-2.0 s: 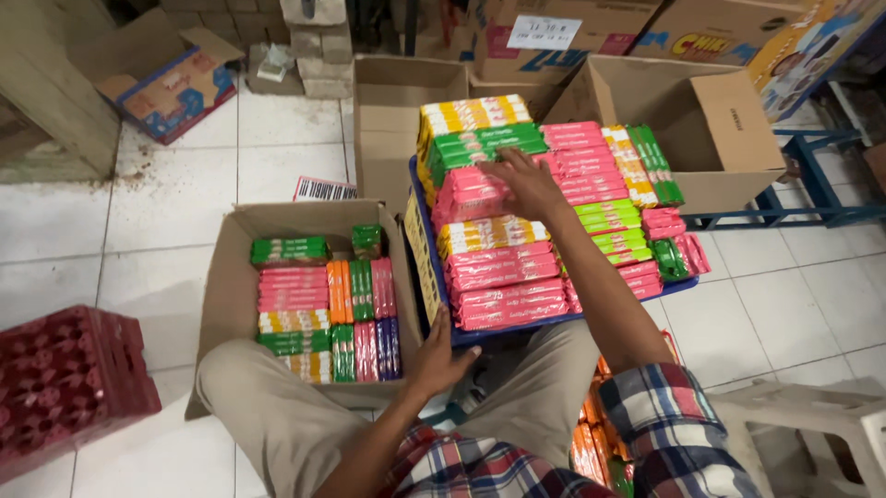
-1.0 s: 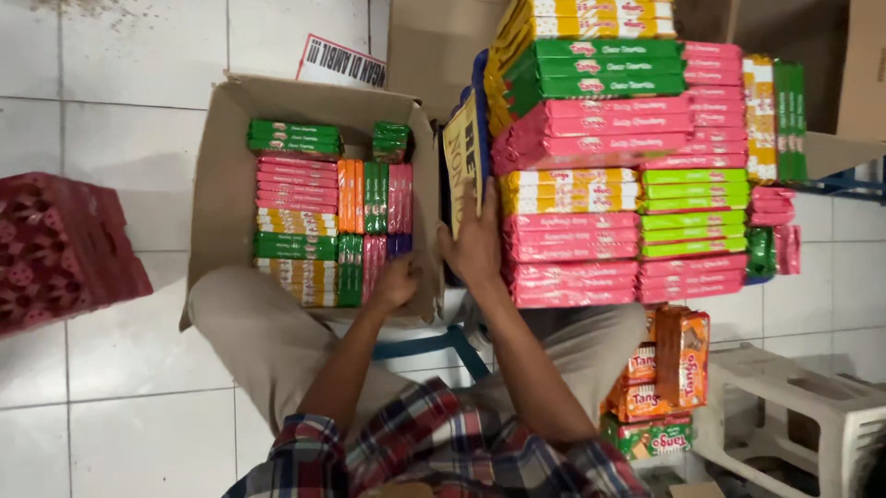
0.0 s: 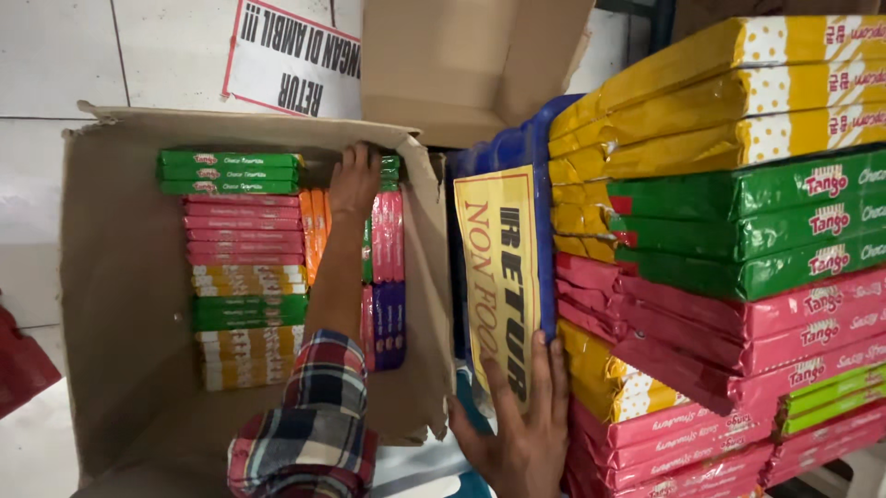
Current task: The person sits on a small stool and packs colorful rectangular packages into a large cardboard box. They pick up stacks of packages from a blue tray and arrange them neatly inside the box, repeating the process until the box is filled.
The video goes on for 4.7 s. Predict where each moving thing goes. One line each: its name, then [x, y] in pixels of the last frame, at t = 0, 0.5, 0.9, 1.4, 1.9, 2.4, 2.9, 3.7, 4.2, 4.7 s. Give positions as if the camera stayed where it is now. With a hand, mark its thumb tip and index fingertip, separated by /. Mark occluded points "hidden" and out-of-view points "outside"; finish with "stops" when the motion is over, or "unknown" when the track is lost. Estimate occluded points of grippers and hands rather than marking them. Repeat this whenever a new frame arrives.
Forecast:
green wafer pack bundle: [381, 172] [380, 173] [380, 277] outside [771, 431] [754, 384] [745, 388] stops
green wafer pack bundle: [230, 172] [230, 172] [230, 172] [230, 172] [230, 172] [230, 172] [230, 172] [230, 172] [240, 169] [283, 212]
left hand: [369, 167]/[370, 149] [363, 187]/[371, 157] [357, 312]/[364, 216] outside outside outside outside/[430, 478] [288, 271]/[276, 240] [260, 195]/[267, 148] [310, 229]/[256, 195]
right hand: [455, 394]/[486, 359] [449, 403]/[487, 359] [443, 401]/[490, 328] outside [761, 441]/[804, 380] [712, 410]/[775, 337] [631, 451]/[684, 456] [429, 366]/[437, 329] [439, 359]/[428, 344] [458, 346]/[451, 320]

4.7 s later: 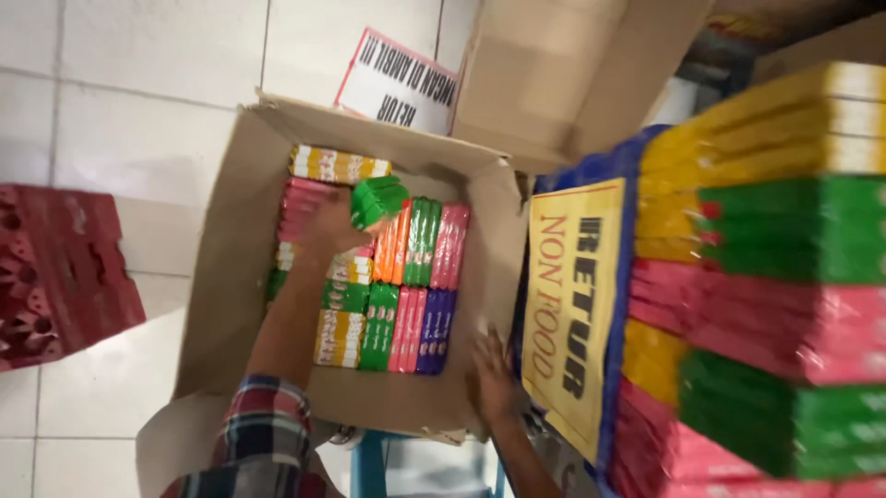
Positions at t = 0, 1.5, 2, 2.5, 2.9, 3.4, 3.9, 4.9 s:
green wafer pack bundle: [371, 203] [791, 477] [807, 463] [799, 453] [775, 467] stops
left hand: [390, 222]/[349, 188] outside/[576, 440] outside/[578, 444] outside/[584, 451] [479, 417]/[482, 386] [408, 396]/[404, 382] [414, 309]/[417, 305] [425, 325]/[426, 319]
right hand: [494, 361]/[492, 334] [723, 461]/[767, 419] [706, 462]/[812, 395] [713, 457]/[821, 405] outside [469, 414]/[464, 396] [472, 422]/[465, 396] [459, 421]/[458, 402]

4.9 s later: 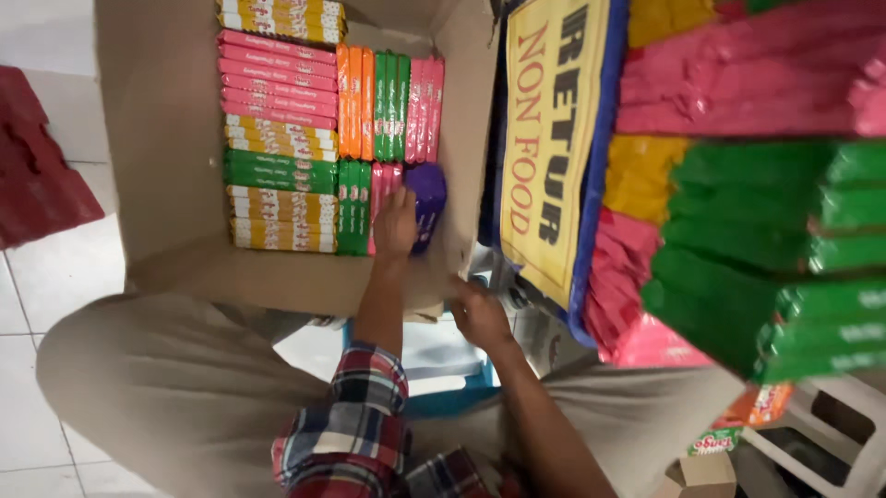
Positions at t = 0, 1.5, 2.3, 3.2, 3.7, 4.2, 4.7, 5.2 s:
purple wafer pack bundle: [424, 203] [382, 253] outside [777, 416] [773, 405] outside outside outside
left hand: [410, 208]/[410, 201] [382, 271]/[375, 214] [451, 411]/[437, 371] [438, 360]/[442, 323] [441, 360]/[444, 326] [449, 366]/[454, 336] [624, 373]/[622, 307] [643, 337]/[586, 263]
right hand: [449, 300]/[447, 282] [436, 262]/[439, 249] outside [715, 378]/[801, 363] [712, 366]/[809, 355] [838, 471]/outside outside outside

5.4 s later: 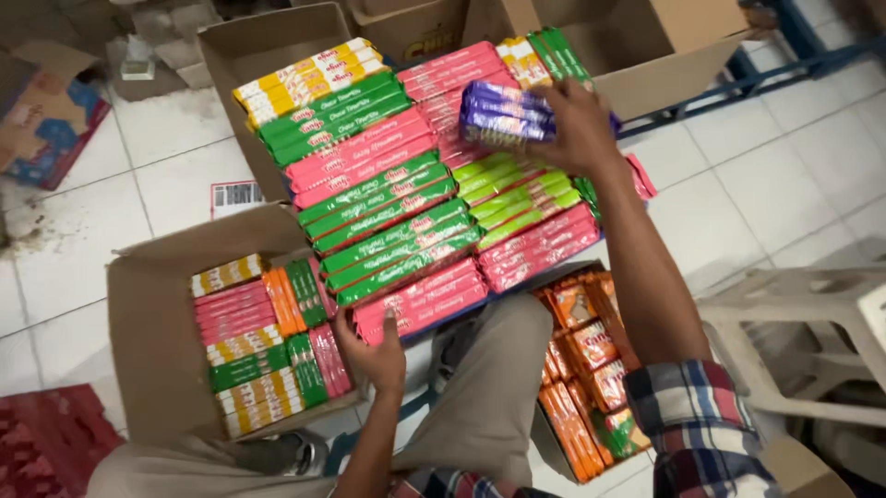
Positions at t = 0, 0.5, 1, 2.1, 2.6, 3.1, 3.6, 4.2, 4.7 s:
purple wafer pack bundle: [515, 118] [447, 43] [445, 44] hidden hidden hidden [429, 73] stops
pink wafer pack bundle: [330, 360] [330, 360] [330, 360] [330, 360] [336, 347] [330, 349] [294, 340] [368, 270] [386, 185]
left hand: [386, 312]/[341, 308] [380, 321]/[335, 328] [388, 316]/[341, 322] [343, 361]/[333, 360] [364, 354]/[327, 354] [355, 351]/[312, 352] [312, 344]/[271, 342] [277, 388]/[270, 361] [308, 397]/[308, 381]
right hand: [527, 151]/[530, 90] [460, 78]/[433, 26] [430, 95]/[420, 20] [372, 361]/[368, 349] [377, 376]/[379, 363] [356, 368]/[362, 354] [317, 401]/[323, 350] [383, 303]/[427, 209] [360, 209]/[400, 134]

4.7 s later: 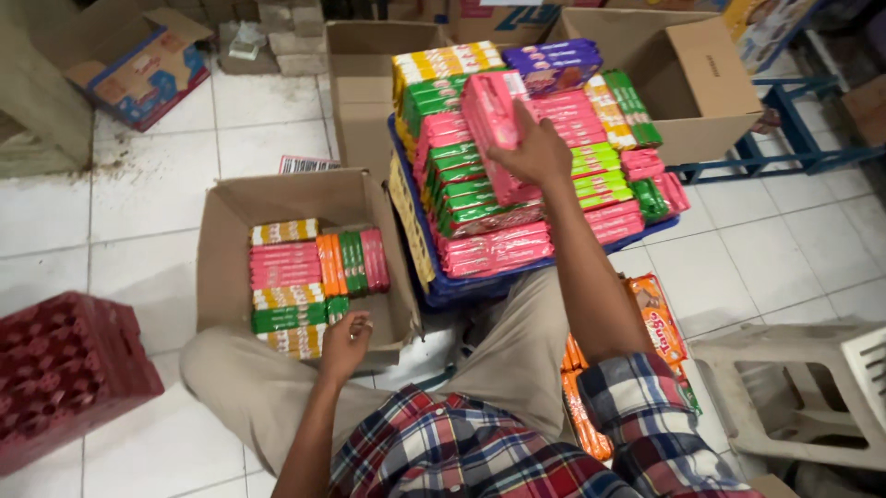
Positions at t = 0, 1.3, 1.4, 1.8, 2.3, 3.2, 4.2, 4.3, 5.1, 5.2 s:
green wafer pack bundle: [336, 310] [342, 321] [346, 320] [343, 320] [346, 300] [454, 160] [515, 105] stops
left hand: [369, 327]/[369, 315] [360, 332]/[332, 328] [364, 331]/[337, 329] [356, 336]/[330, 323] [363, 293]/[333, 298] [386, 305]/[376, 290] [373, 296]/[365, 290] [364, 299]/[357, 293] [333, 352]/[337, 350] [342, 360]/[344, 364]
right hand: [480, 150]/[517, 103] [407, 349]/[413, 338] [411, 349]/[417, 337] [407, 349]/[411, 338] [401, 333]/[395, 303] [457, 208]/[485, 138] [412, 276]/[406, 250] [404, 293]/[402, 268] [419, 304]/[417, 283] [416, 301]/[415, 283]

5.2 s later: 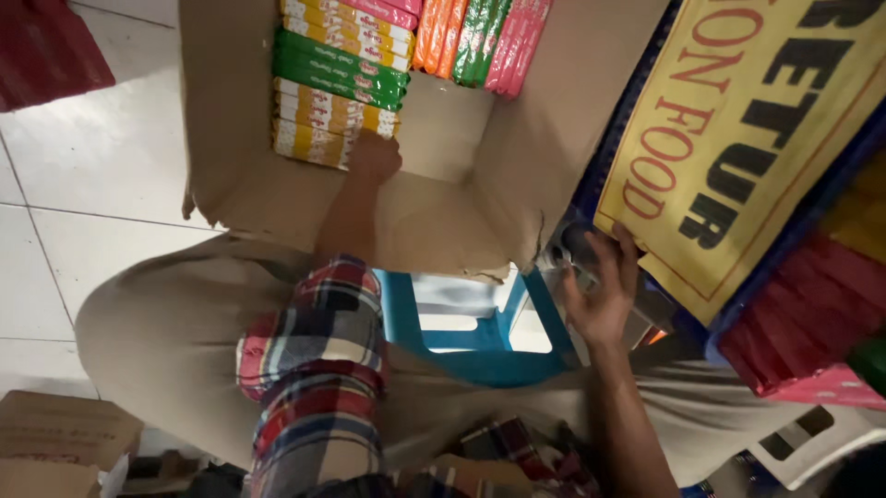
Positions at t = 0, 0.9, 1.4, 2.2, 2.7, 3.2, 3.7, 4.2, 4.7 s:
yellow and white wafer pack bundle: [330, 148] [360, 172] [442, 274] outside outside outside outside hidden hidden
left hand: [384, 153]/[384, 156] [357, 151]/[353, 157] [435, 230]/[438, 229] [727, 415]/[756, 389] [639, 331]/[659, 273] [634, 342]/[672, 295] [546, 212]/[559, 199] [360, 137]/[369, 103] [378, 121]/[383, 112]
right hand: [567, 262]/[586, 237] [554, 252]/[576, 225] [514, 273]/[537, 228] outside outside outside [654, 328]/[688, 326] [595, 298]/[658, 289] [615, 295]/[654, 312]

